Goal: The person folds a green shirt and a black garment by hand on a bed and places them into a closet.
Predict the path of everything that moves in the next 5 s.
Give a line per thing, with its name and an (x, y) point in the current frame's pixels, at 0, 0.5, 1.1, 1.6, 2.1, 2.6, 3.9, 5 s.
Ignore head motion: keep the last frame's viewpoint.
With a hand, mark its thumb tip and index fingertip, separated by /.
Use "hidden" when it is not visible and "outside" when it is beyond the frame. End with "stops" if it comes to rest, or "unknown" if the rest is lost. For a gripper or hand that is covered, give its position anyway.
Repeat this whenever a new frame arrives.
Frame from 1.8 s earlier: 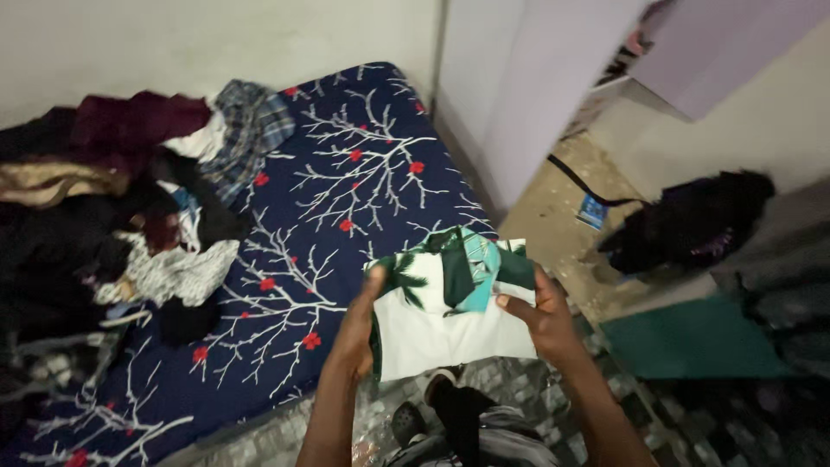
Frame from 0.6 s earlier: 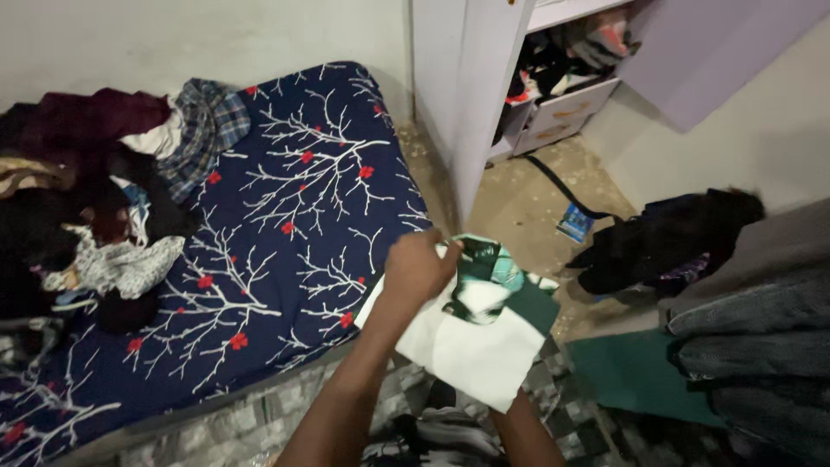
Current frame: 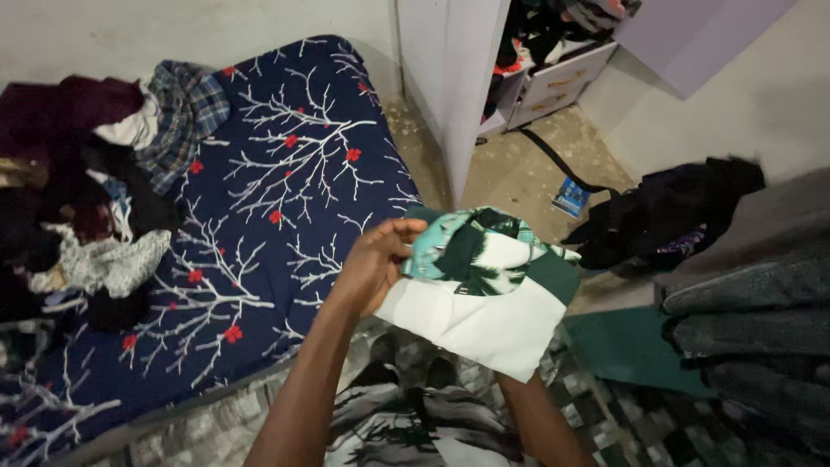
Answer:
green and white folded shirt: (477, 292) (451, 261) (459, 253) (503, 213) (618, 127) (625, 46) outside outside
left hand: (405, 247)/(421, 227) (474, 243)/(480, 209) (370, 162)/(380, 167) (448, 153)/(473, 164) (566, 70)/(586, 91) (570, 14)/(584, 29) outside outside
right hand: (496, 281)/(474, 266) (490, 256)/(466, 243) (507, 259)/(478, 245) (606, 206)/(563, 197) (704, 110)/(685, 104) (707, 4)/(690, 3) outside outside

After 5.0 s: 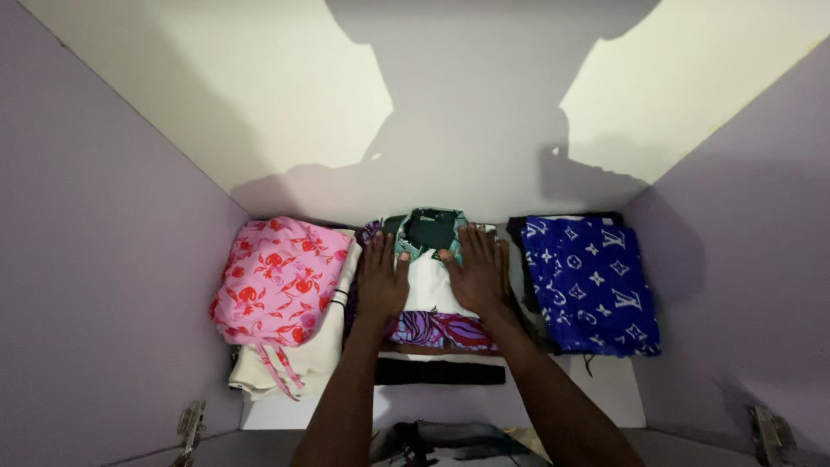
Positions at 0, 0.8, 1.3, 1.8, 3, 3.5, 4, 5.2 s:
left hand: (404, 260)/(388, 240) (399, 301)/(373, 274) (327, 382)/(329, 362) outside unknown
right hand: (441, 255)/(466, 229) (442, 302)/(482, 266) (444, 334)/(452, 308) outside outside outside outside outside

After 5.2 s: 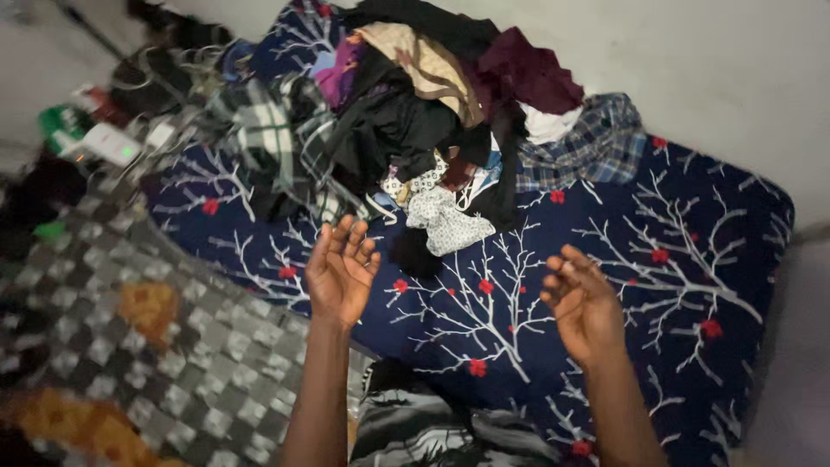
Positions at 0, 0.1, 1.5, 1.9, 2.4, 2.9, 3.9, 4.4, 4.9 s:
black satin dress: (383, 126) (383, 126) (422, 202) (417, 222) (461, 232) (573, 347) outside outside outside
left hand: (323, 227)/(346, 219) (314, 208)/(337, 201) (427, 239)/(431, 238) (410, 243)/(422, 247) (435, 283)/(455, 281) (618, 343)/(587, 337) outside unknown
right hand: (572, 265)/(566, 251) (556, 247)/(552, 234) (449, 210)/(459, 218) (455, 217)/(446, 220) (494, 271)/(489, 258) (744, 426)/(727, 365) unknown

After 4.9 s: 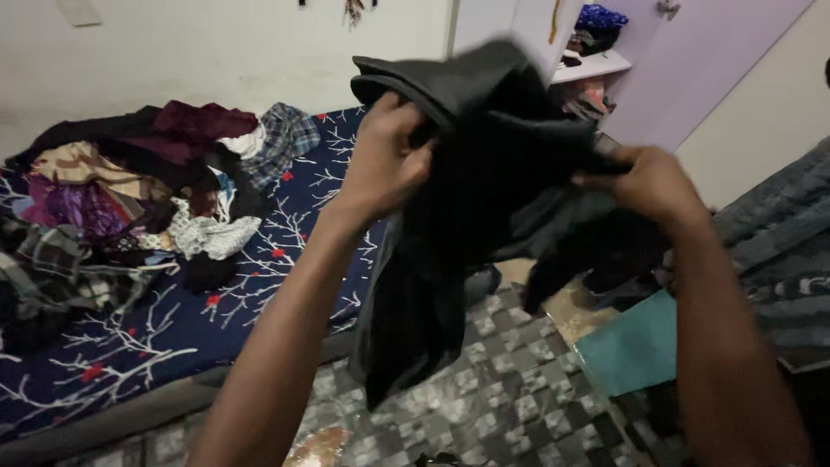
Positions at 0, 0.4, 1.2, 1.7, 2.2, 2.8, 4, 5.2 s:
black satin dress: (473, 195) (519, 224) (510, 210) (509, 219) (498, 224) (471, 233) (498, 259) (526, 270)
left hand: (430, 138)/(430, 123) (424, 165)/(422, 160) (417, 204)/(412, 180) (441, 195)/(445, 179) (457, 176)/(442, 145) (415, 175)/(422, 149) (456, 176)/(445, 150) (439, 158)/(432, 138)
right hand: (607, 181)/(607, 162) (646, 179)/(633, 164) (615, 159)/(638, 123) (603, 141)/(629, 105) (578, 135)/(601, 96) (552, 121)/(565, 93) (526, 166)/(548, 127) (570, 134)/(573, 126)

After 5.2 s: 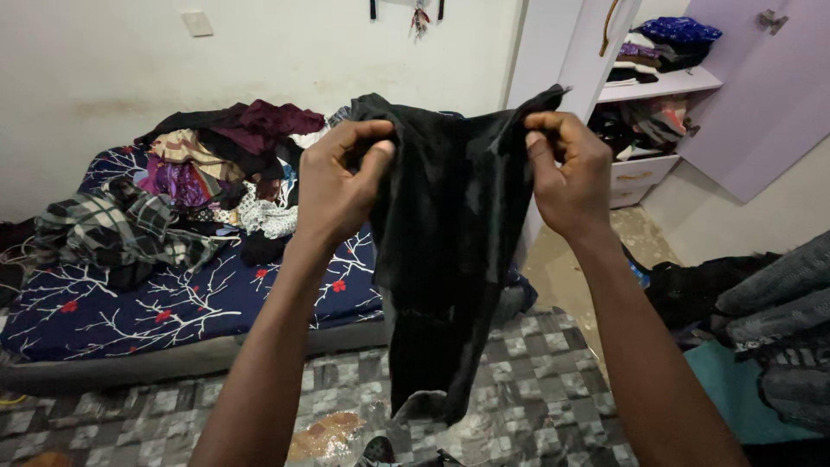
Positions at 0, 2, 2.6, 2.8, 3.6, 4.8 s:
black satin dress: (447, 253) (390, 188) (397, 212) (399, 212) (401, 218) (395, 211)
left hand: (388, 145)/(386, 128) (356, 165)/(353, 170) (374, 266)/(373, 261) (398, 271)/(391, 261) (417, 308)/(409, 300) (363, 223)/(365, 231)
right hand: (531, 135)/(535, 128) (432, 155)/(437, 158) (441, 262)/(454, 262) (443, 265)/(454, 263) (443, 269)/(452, 259) (399, 257)/(397, 256)

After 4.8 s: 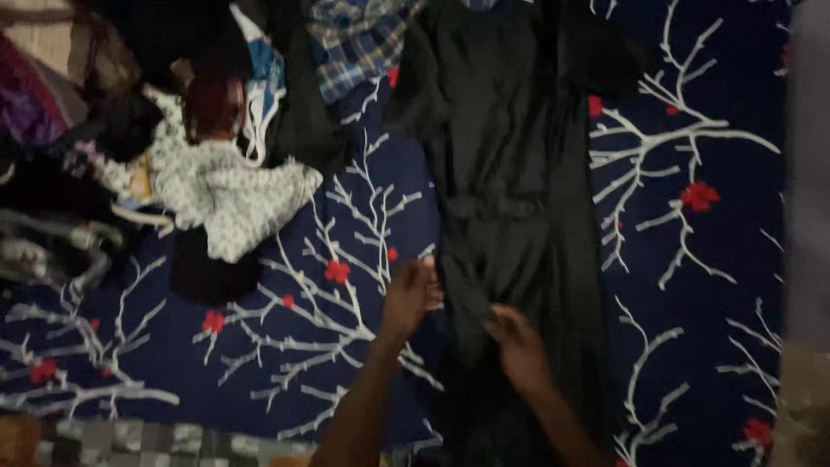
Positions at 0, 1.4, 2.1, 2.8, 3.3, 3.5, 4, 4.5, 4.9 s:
black satin dress: (512, 233) (520, 208) (524, 234) (517, 266) (528, 262) (520, 250) (500, 195) (505, 182) (504, 183)
left hand: (429, 258)/(430, 269) (460, 98)/(443, 94) (469, 305)/(462, 308) outside/(459, 455) (477, 393)/(460, 372) (467, 294)/(458, 267) (445, 137)/(447, 104) (437, 47)/(429, 63) (431, 54)/(433, 52)
right hand: (490, 324)/(485, 314) (504, 318)/(514, 328) (581, 372)/(592, 380) outside/(599, 459) (573, 439)/(580, 419) (528, 379)/(536, 359) (460, 137)/(480, 109) (438, 171)/(448, 150) (480, 127)/(507, 101)

